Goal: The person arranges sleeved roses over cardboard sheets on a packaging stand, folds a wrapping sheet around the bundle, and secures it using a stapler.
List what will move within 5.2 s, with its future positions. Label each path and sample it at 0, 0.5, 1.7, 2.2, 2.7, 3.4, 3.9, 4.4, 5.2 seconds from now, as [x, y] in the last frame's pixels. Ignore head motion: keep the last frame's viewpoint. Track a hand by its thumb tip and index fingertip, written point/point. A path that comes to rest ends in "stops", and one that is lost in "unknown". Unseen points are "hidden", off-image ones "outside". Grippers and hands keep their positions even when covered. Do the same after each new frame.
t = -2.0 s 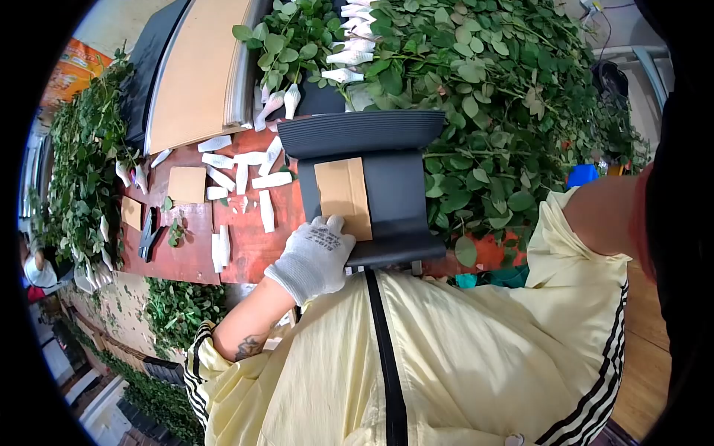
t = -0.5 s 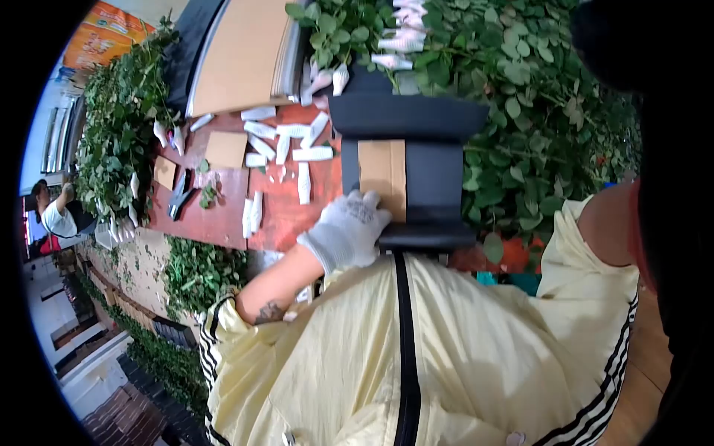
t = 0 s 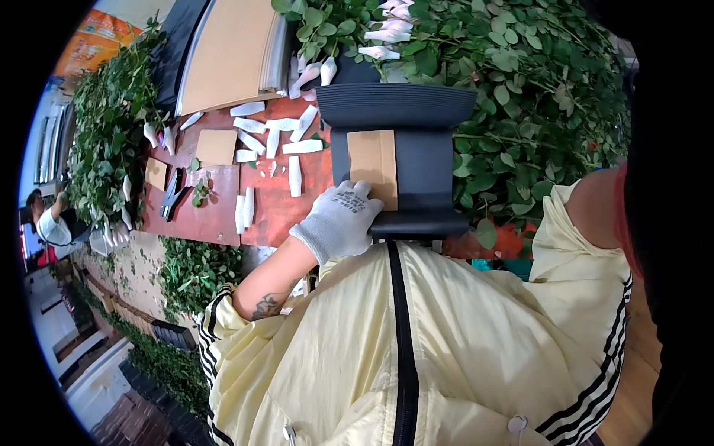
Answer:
bunch of pink roses: hidden [436, 42] [447, 37] outside [568, 70] hidden [589, 109] [425, 170] [413, 187]
left hand: [367, 234]/[373, 208] [370, 235]/[373, 209] [370, 240]/[374, 208] [379, 247]/[375, 205] [514, 116]/[503, 40] [366, 223]/[371, 186] [365, 245]/[354, 212] [365, 244]/[354, 210] [363, 198]/[361, 163]

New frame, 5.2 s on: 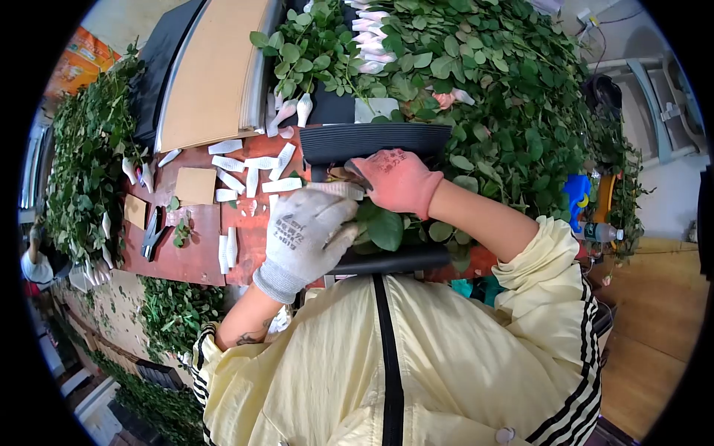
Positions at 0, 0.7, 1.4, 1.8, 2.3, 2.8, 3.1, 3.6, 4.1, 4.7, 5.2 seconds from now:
bunch of pink roses: [396, 221] [406, 207] [404, 211] [407, 207] [411, 213] [405, 212] [407, 205] [404, 186] stops
white mesh bud sleeve: hidden hidden hidden hidden hidden [361, 150] [347, 158] [354, 174] stops
left hand: [352, 236]/[348, 204] [357, 222]/[365, 196] [369, 206]/[368, 185] [384, 201]/[374, 192] [340, 212]/[332, 182] [339, 230]/[322, 195] [343, 228]/[331, 193] [328, 223]/[314, 204] [336, 228]/[341, 210] [320, 231]/[315, 215] [324, 225]/[324, 218]
right hand: [369, 189]/[360, 167] [430, 179]/[424, 167] [425, 183]/[431, 161] [428, 178]/[429, 158] [464, 188]/[464, 161] [462, 185]/[443, 157] [438, 177]/[422, 161] [385, 219]/[377, 197] [384, 248]/[373, 221] [383, 238]/[372, 219] [384, 230]/[370, 210]

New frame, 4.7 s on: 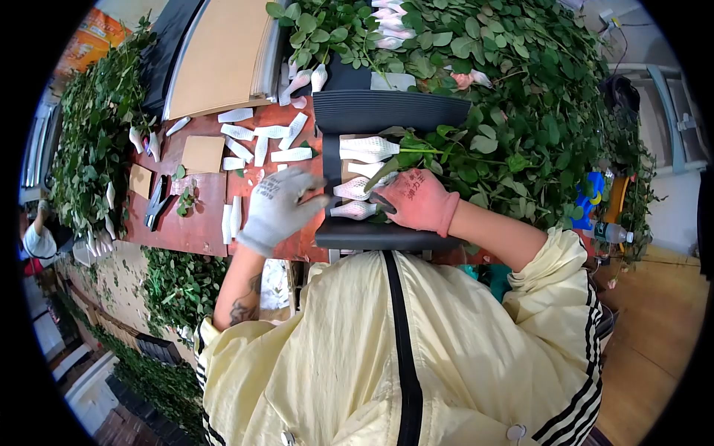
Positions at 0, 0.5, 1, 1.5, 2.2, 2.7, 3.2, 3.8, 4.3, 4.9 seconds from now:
white mesh bud sleeve: [354, 210] [358, 202] [358, 209] [353, 212] [355, 212] [346, 210] [284, 173] stops
left hand: [328, 200]/[324, 183] [332, 197]/[332, 190] [346, 199]/[331, 194] [342, 200]/[330, 201] [332, 219]/[322, 219] [320, 215]/[321, 206] [367, 249]/[369, 215] [365, 251]/[363, 221] [358, 238]/[359, 207] [330, 197]/[328, 190]
right hand: [393, 213]/[383, 192] [394, 204]/[381, 184] [399, 216]/[383, 190] [389, 210]/[372, 193] [388, 210]/[379, 195] [389, 206]/[379, 195] [389, 215]/[378, 192] [393, 212]/[378, 183] [385, 195]/[380, 186] [393, 194]/[388, 182]

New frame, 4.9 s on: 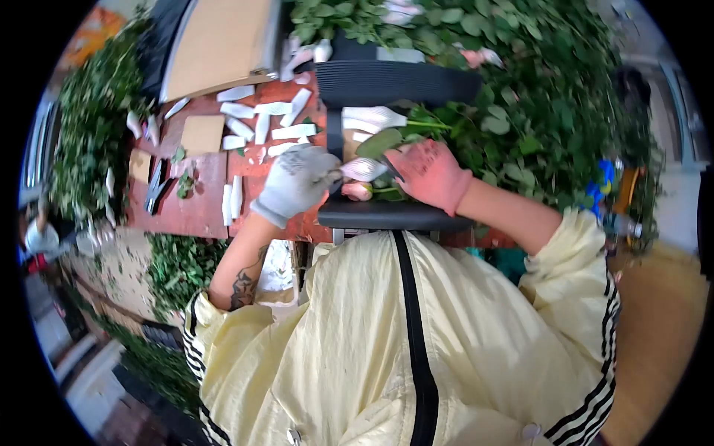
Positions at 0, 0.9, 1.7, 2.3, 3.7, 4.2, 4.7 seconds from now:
bunch of pink roses: [424, 136] [427, 160] [432, 138] [428, 134] [428, 133] [427, 128] [415, 162]
white mesh bud sleeve: [361, 169] [246, 203] stops
white mesh bud sleeve: [364, 137] [364, 137] [387, 167] [360, 172] [256, 210] stops
left hand: [334, 174]/[332, 167] [389, 225]/[369, 168] [351, 184]/[352, 148] [338, 143]/[330, 124] [380, 233]/[370, 190] [379, 203]/[366, 155] [379, 201]/[364, 156]
right hand: [400, 171]/[396, 158] [440, 160]/[442, 127] [430, 182]/[421, 156] [393, 186]/[383, 157] [380, 180]/[371, 158] [404, 165]/[394, 143] [396, 151]/[390, 132]

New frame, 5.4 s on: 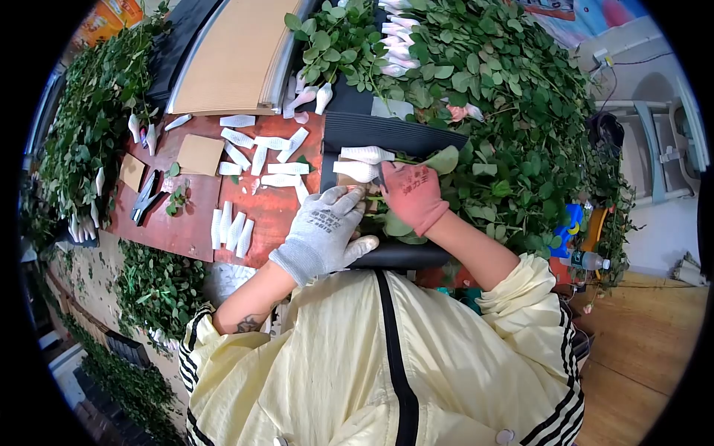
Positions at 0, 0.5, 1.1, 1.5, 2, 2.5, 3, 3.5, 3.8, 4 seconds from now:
bunch of pink roses: [402, 206] [401, 209] [400, 214] [404, 214] [406, 209] [404, 208] [401, 207] [405, 206] [406, 200] [404, 190]
white mesh bud sleeve: [357, 171] [352, 174] [349, 175] [282, 181] stops
white mesh bud sleeve: [367, 155] [367, 155] [367, 155] [367, 155] [366, 156] [351, 156] [359, 155] [313, 169] stops
left hand: [373, 242]/[359, 205] [370, 236]/[360, 198] [332, 169]/[327, 171] [266, 172]/[267, 163] [364, 219]/[368, 181] [366, 224]/[360, 185] [334, 159]/[329, 156] [288, 157]/[283, 145] [310, 204]/[313, 189] [324, 220]/[333, 209]
right hand: [384, 184]/[388, 172] [389, 188]/[384, 177] [388, 185]/[387, 179] [388, 186]/[386, 179] [397, 179]/[390, 163] [384, 176]/[374, 164] [386, 174]/[376, 159] [387, 170]/[380, 159] [388, 200]/[384, 186] [381, 224]/[386, 217]

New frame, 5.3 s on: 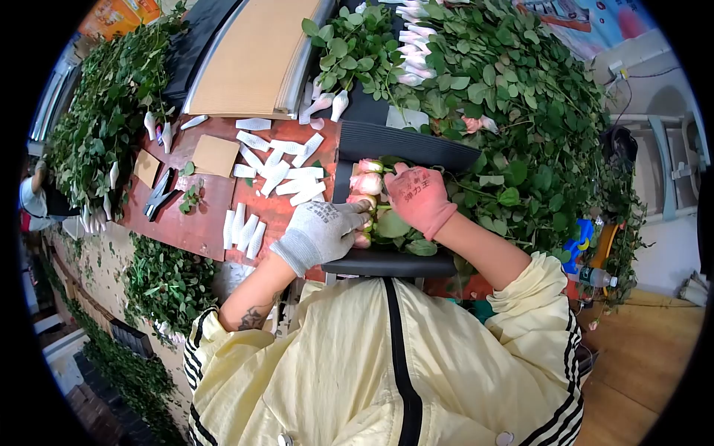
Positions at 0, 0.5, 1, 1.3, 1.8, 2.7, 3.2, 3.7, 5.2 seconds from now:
bunch of pink roses: [415, 212] [419, 216] [416, 216] [411, 220] [428, 217] [412, 207] stops
black corrugated wrapping sheet: [399, 201] [399, 201] [399, 201] [399, 201] [401, 208] [393, 205] [396, 210] [400, 225] [394, 237]
left hand: [356, 233]/[363, 217] [367, 224]/[373, 195] [363, 228]/[370, 195] [362, 221]/[375, 192] [361, 225]/[377, 194] [305, 203]/[308, 189] [315, 291]/[325, 279] [309, 222]/[310, 191] [309, 299]/[312, 305]
right hand: [394, 196]/[397, 187] [388, 195]/[395, 189] [384, 179]/[386, 177] [416, 190]/[418, 169] [398, 302]/[395, 266] [400, 306]/[388, 276] [406, 311]/[395, 268] [414, 309]/[421, 282] [394, 342]/[400, 301]

